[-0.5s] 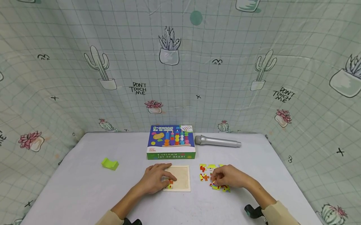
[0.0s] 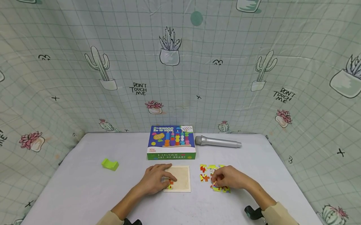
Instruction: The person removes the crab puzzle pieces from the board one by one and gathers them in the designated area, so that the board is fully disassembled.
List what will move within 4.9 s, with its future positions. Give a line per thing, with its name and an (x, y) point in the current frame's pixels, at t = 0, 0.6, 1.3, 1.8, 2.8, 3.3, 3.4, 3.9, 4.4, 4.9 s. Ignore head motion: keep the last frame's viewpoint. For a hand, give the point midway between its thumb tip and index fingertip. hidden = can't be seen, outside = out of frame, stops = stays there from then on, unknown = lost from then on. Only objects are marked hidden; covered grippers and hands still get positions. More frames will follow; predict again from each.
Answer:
yellow-green puzzle piece with red crab legs: (170, 184) (170, 184) (170, 184) (170, 184) (169, 184) (170, 181) (173, 179) (191, 175) (201, 178) (203, 183)
right hand: (215, 183) (214, 183) (198, 182) (180, 184) (174, 182) (176, 179) (178, 177) (194, 170) (203, 173) (204, 179)

